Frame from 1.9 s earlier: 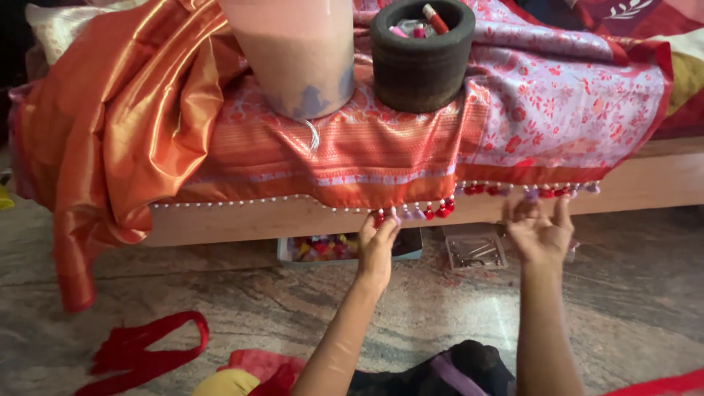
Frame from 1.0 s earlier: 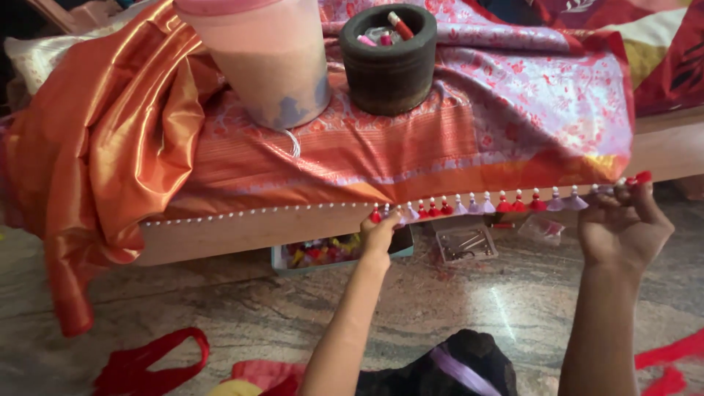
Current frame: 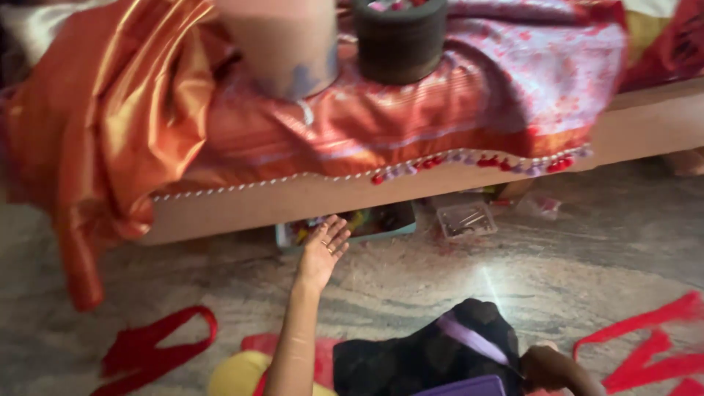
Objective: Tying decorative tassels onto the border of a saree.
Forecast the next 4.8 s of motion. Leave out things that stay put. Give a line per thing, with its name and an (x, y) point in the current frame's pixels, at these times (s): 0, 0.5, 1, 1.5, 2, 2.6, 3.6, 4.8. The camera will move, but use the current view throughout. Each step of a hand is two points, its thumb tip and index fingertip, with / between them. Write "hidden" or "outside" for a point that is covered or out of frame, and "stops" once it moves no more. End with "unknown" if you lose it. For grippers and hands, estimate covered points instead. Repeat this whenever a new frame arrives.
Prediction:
orange and lilac silk saree: (341, 130) (341, 130) (341, 130) (341, 130) (341, 130) (341, 130) (332, 131) (324, 129)
lilac tassel thread bundle: (473, 339) (463, 285) (341, 368) (370, 356) (394, 321) (416, 288) (399, 237) (372, 219)
left hand: (324, 227)/(336, 217) (290, 302)/(293, 290) outside outside outside (300, 316)/(298, 301) (365, 183)/(368, 180) (362, 196)/(364, 196)
right hand: (539, 381)/(534, 371) (494, 294)/(495, 288) (365, 348)/(362, 338) (409, 323)/(410, 314) (407, 322)/(405, 313) (439, 282)/(442, 274) (417, 220)/(414, 218) (375, 193)/(376, 190)

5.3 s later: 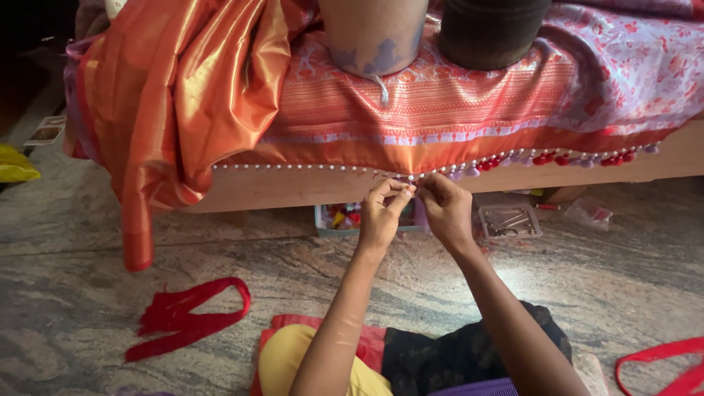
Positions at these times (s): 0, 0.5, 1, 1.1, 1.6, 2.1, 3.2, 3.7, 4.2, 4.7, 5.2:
orange and lilac silk saree: (380, 119) (381, 117) (378, 115) (379, 116) (379, 115) (380, 116) (378, 107) (385, 116) (395, 127) (404, 121) (404, 114)
lilac tassel thread bundle: (420, 212) (419, 212) (408, 220) (412, 216) (413, 218) (403, 231) (423, 206) (420, 212) (427, 203) (430, 197) (427, 194)
left hand: (410, 189)/(411, 191) (410, 190)/(412, 192) (408, 189)/(411, 193) (408, 190)/(410, 193) (408, 189)/(410, 194) (408, 192)/(408, 195) (409, 173)/(420, 173) (411, 172)/(424, 175) (420, 173)/(432, 176) (419, 174)/(433, 181) (418, 178)/(431, 183)
right hand: (420, 188)/(421, 185) (417, 188)/(418, 187) (412, 193)/(413, 191) (413, 192)/(414, 189) (413, 191)/(415, 192) (413, 194)/(415, 186) (426, 154)/(426, 153) (432, 142)/(432, 142) (441, 117)/(440, 110) (447, 107)/(445, 100) (448, 102)/(449, 99)

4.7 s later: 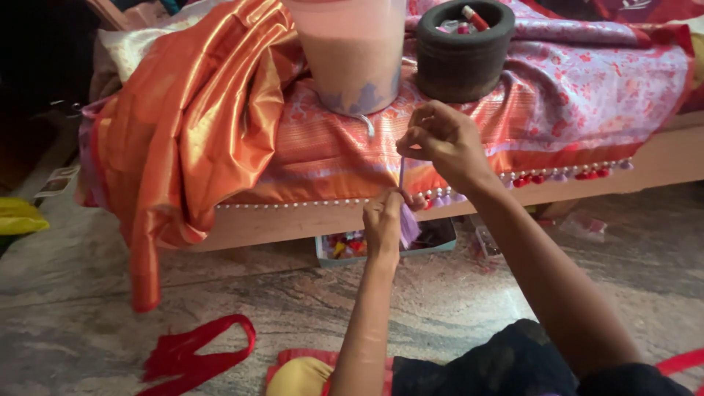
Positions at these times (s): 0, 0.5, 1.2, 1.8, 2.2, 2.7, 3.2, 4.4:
lilac tassel thread bundle: (406, 213) (403, 211) (410, 175) (412, 225) (406, 237) (402, 251) (406, 241) (398, 219)
left hand: (397, 193)/(410, 199) (396, 197)/(409, 200) (404, 207)/(415, 211) (401, 222)/(391, 218) (400, 229)/(391, 233) (392, 226)/(387, 224) (394, 213)/(408, 212) (383, 219)/(385, 208)
right hand: (412, 132)/(410, 126) (412, 128)/(412, 126) (430, 94)/(430, 93) (447, 196)/(447, 197) (406, 297)/(405, 296) (400, 222)/(391, 225) (417, 234)/(398, 240) (400, 223)/(393, 226)

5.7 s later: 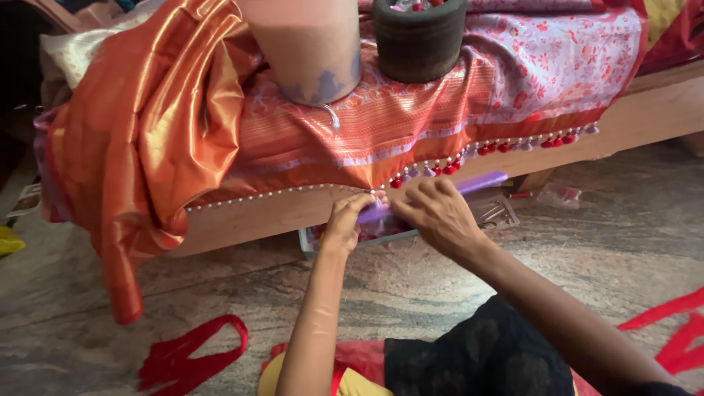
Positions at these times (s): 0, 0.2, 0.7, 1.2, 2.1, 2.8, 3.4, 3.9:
purple plastic comb: (435, 197) (427, 209) (439, 221) (444, 219) (425, 355) stops
left hand: (370, 196)/(380, 195) (370, 197)/(380, 197) (370, 195)/(380, 197) (377, 201)/(379, 199) (380, 215)/(383, 216) (381, 209)/(388, 211) (382, 199)/(394, 200) (384, 211)/(391, 210)
right hand: (412, 218)/(398, 204) (414, 221)/(399, 209) (430, 228)/(422, 220) (409, 203)/(401, 209) (398, 230)/(392, 227) (389, 216)/(377, 209) (387, 210)/(377, 216) (365, 152)/(364, 146)

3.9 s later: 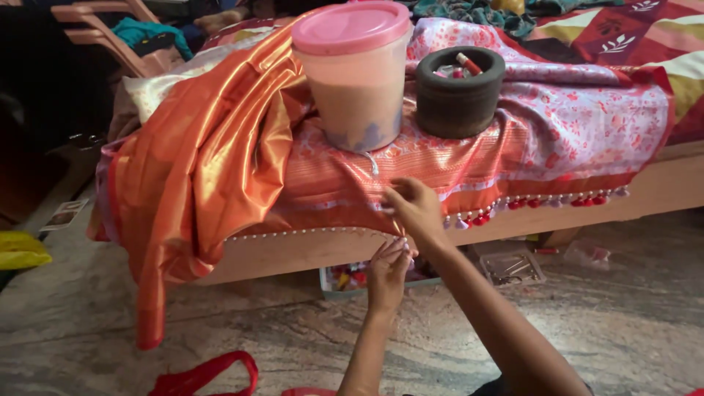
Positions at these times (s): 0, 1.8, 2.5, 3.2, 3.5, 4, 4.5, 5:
thin silver zari thread: hidden hidden outside (442, 268) (416, 245) (411, 242) (408, 241) (405, 240)
left hand: (408, 250)/(415, 249) (396, 238)/(400, 240) (396, 240)/(400, 239) (398, 241)/(403, 242) (400, 244)/(409, 247) (407, 246)/(412, 256) (404, 249)/(404, 246) (402, 247)/(406, 244)
right hand: (395, 192)/(394, 186) outside (591, 351)/(575, 354) unknown

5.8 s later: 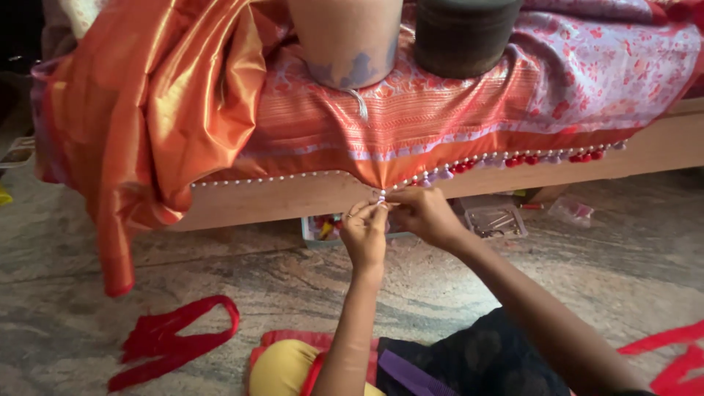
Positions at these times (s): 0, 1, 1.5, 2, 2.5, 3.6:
thin silver zari thread: (385, 202) (389, 202) (386, 203) (391, 205) (397, 194) (395, 194)
left hand: (382, 209)/(384, 207) (385, 208)/(387, 204) (393, 211)/(388, 208) (393, 209)/(391, 213) (403, 207)/(394, 198) (390, 201)/(388, 194)
right hand: (397, 209)/(388, 199) (396, 205)/(391, 197) (399, 217)/(391, 207) (404, 203)/(398, 202) (401, 192)/(397, 193) (402, 199)/(401, 192)

